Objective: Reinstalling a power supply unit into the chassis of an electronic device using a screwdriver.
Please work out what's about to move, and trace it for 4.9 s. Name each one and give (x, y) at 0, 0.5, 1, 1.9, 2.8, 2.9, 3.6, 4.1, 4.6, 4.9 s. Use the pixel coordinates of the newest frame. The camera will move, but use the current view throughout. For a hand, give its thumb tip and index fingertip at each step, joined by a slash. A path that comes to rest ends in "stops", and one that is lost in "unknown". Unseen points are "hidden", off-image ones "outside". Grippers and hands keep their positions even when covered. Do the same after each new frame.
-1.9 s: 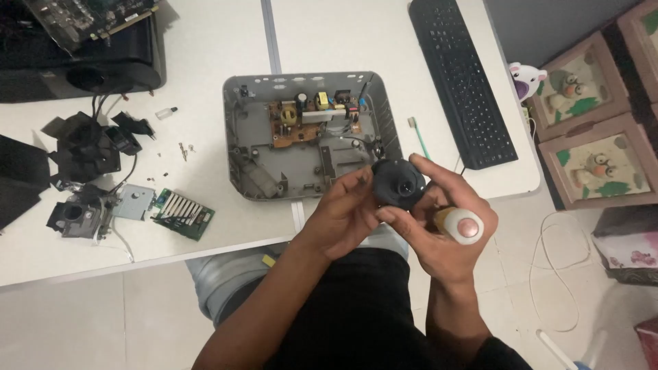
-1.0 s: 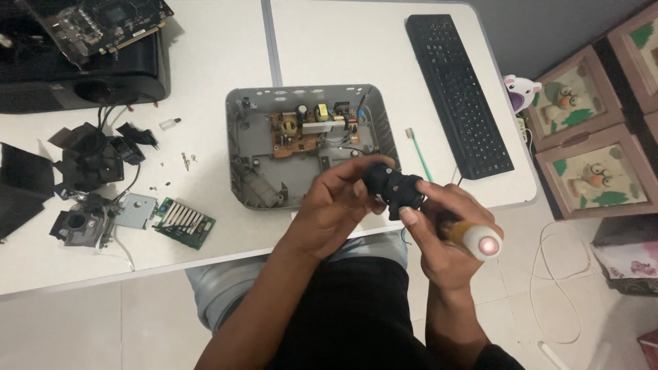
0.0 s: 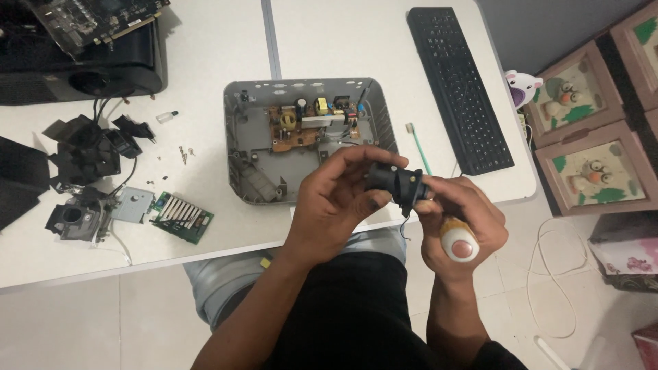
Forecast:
black projector lens assembly: (398, 185) (400, 190) (402, 193) (398, 190) (404, 200) (403, 198) (397, 193) stops
yellow and white screwdriver: (458, 239) (467, 235) (465, 233) (454, 243) (462, 254) (460, 254) (450, 249) (454, 248) (463, 251) (463, 246)
left hand: (389, 195)/(388, 155) (396, 205)/(393, 166) (403, 214)/(401, 172) (392, 204)/(390, 164) (406, 221)/(407, 175) (405, 220)/(402, 173) (393, 209)/(387, 166) stops
right hand: (417, 191)/(426, 181) (426, 201)/(430, 179) (432, 195)/(422, 199) (426, 206)/(426, 189) (430, 208)/(424, 208) (427, 208)/(424, 209) (421, 205)/(427, 185) (428, 208)/(425, 191) (424, 206)/(430, 190) (429, 205)/(432, 190)

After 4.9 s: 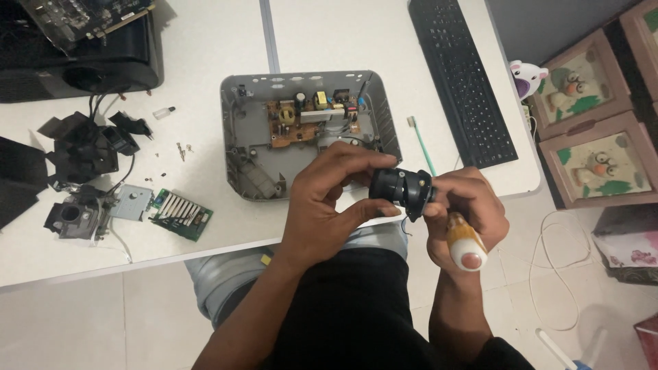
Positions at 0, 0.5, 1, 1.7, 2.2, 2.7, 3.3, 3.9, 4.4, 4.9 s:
black projector lens assembly: (402, 189) (410, 193) (412, 194) (404, 183) (405, 183) (413, 191) (417, 190) (417, 184) (413, 181) (411, 182)
yellow and white screwdriver: (465, 244) (474, 235) (486, 226) (468, 237) (471, 233) (482, 228) (487, 208) (487, 214) (479, 228) (476, 231)
left hand: (399, 207)/(390, 159) (414, 214)/(407, 168) (418, 218)/(408, 170) (403, 203)/(393, 154) (404, 203)/(393, 154) (418, 212)/(410, 166) (412, 206)/(408, 165) (413, 206)/(407, 162) (402, 193)/(401, 154) (399, 197)/(398, 155)
right hand: (430, 202)/(434, 185) (437, 192)/(426, 198) (442, 189)/(437, 213) (430, 194)/(435, 178) (431, 192)/(432, 183) (441, 186)/(443, 219) (444, 181)/(445, 210) (441, 185)/(428, 205) (438, 192)/(432, 187) (435, 188)/(434, 183)

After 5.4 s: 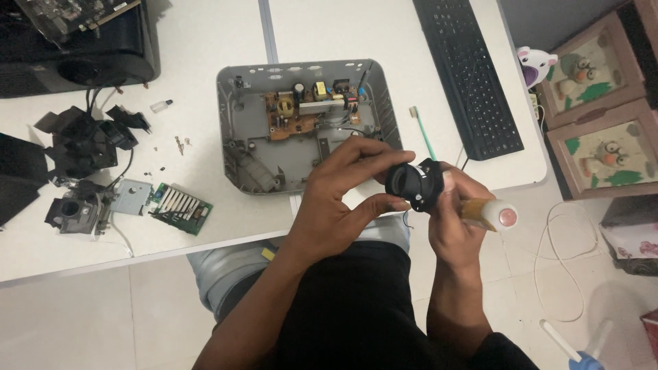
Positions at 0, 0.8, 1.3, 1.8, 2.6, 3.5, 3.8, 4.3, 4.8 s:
black projector lens assembly: (415, 183) (412, 186) (410, 184) (404, 177) (392, 179) (384, 166) (303, 136) (360, 195) (457, 145)
yellow and white screwdriver: (488, 213) (480, 235) (471, 238) (456, 232) (433, 238) (438, 205) (471, 177) (396, 197) (493, 151)
left hand: (407, 200)/(411, 154) (407, 200)/(412, 163) (400, 195)/(410, 159) (390, 188)/(400, 155) (372, 187)/(394, 152) (375, 179)/(376, 138) (299, 144)/(274, 109) (352, 203)/(349, 176) (345, 246)/(350, 234)
right hand: (443, 177)/(431, 204) (439, 193)/(424, 198) (433, 194)/(430, 192) (419, 188)/(424, 177) (378, 195)/(411, 179) (397, 174)/(412, 164) (433, 173)/(436, 169) (352, 219)/(368, 185) (444, 151)/(472, 135)

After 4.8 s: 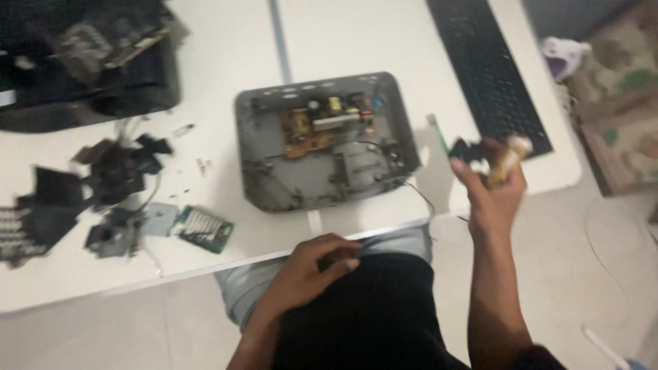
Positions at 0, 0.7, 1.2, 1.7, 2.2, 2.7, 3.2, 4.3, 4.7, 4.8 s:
black projector lens assembly: (469, 155) (426, 152) stops
yellow and white screwdriver: (508, 160) (444, 144) (444, 188) (354, 263) (360, 261) (359, 261) (357, 260) (353, 256) (354, 256) (361, 253)
left hand: (357, 264)/(362, 251) (356, 265)/(356, 249) (339, 236)/(340, 223) (386, 161)/(392, 134) (397, 154)/(399, 136) (400, 148)/(400, 138) (386, 145)/(388, 135) (360, 176)/(371, 177) (365, 163)/(360, 166) (368, 162)/(358, 172)
right hand: (456, 162)/(484, 144) (419, 168)/(446, 137) (416, 182)/(419, 193) (353, 266)/(358, 259) (356, 263)/(364, 260) (358, 265)/(364, 260) (357, 265)/(368, 264) (353, 259)/(364, 261) (353, 257)/(366, 261) (355, 255)/(370, 259)

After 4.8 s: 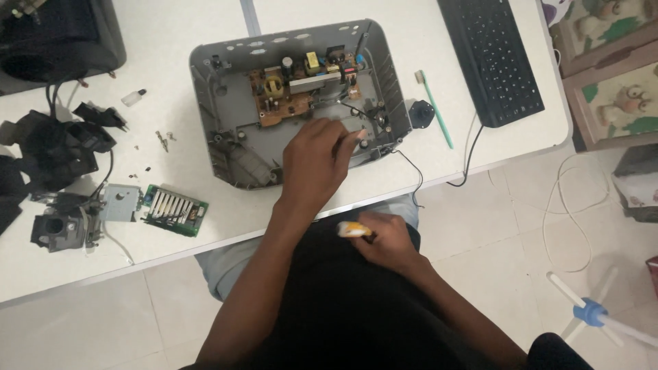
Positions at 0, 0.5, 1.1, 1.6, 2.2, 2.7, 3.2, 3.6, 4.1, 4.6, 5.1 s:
yellow and white screwdriver: (354, 229) (412, 161) (420, 162) (408, 160) (423, 162) (409, 164) (401, 158) (395, 163) (401, 161) (559, 199) (553, 209)
small green circuit board with black wire: (382, 151) (382, 151) (384, 150) (383, 151) (384, 149) (383, 150) (382, 150) (379, 152) (381, 150) (470, 176) (457, 183)
left hand: (360, 134)/(348, 145) (366, 164)/(369, 156) (383, 160)/(382, 135) (380, 158)/(379, 144) (380, 157)/(379, 142) (378, 159)/(379, 143) (378, 160)/(378, 143) (376, 157)/(377, 142) (376, 158)/(378, 142) (443, 202)/(439, 143) (455, 204)/(462, 178)
right hand: (347, 231)/(363, 235) (397, 164)/(400, 163) (394, 168)/(395, 171) (384, 163)/(387, 169) (395, 165)/(393, 157) (385, 167)/(388, 157) (379, 154)/(389, 158) (384, 153)/(388, 161) (389, 150)/(392, 158) (490, 177)/(492, 164) (477, 194)/(477, 177)

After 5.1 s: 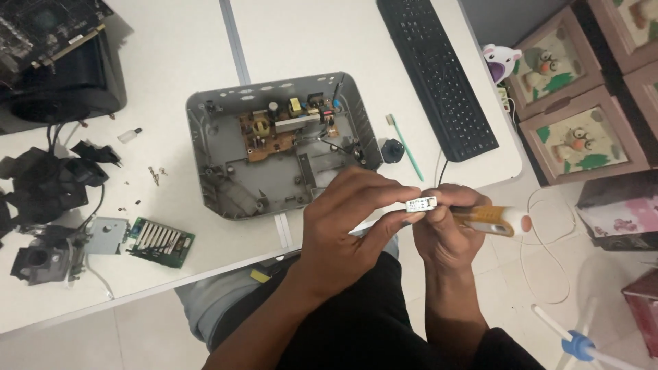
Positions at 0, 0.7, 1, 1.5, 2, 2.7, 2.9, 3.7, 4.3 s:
yellow and white screwdriver: (495, 220) (491, 239) (491, 242) (487, 243) (485, 239) (486, 239) (486, 239) (488, 249) (485, 243)
small green circuit board with black wire: (421, 205) (415, 189) (416, 192) (413, 192) (414, 194) (416, 193) (416, 193) (430, 203) (426, 201)
left hand: (411, 213)/(414, 192) (402, 185)/(405, 202) (401, 186)/(403, 209) (396, 184)/(402, 208) (399, 185)/(402, 208) (399, 184)/(405, 206) (399, 189)/(407, 199) (405, 206)/(422, 193) (414, 210)/(423, 186)
right hand: (435, 211)/(434, 197) (426, 197)/(435, 178) (424, 199)/(432, 181) (421, 199)/(429, 181) (421, 199)/(432, 184) (423, 198)/(436, 186) (423, 198)/(437, 187) (432, 209)/(442, 192) (432, 205)/(440, 186)

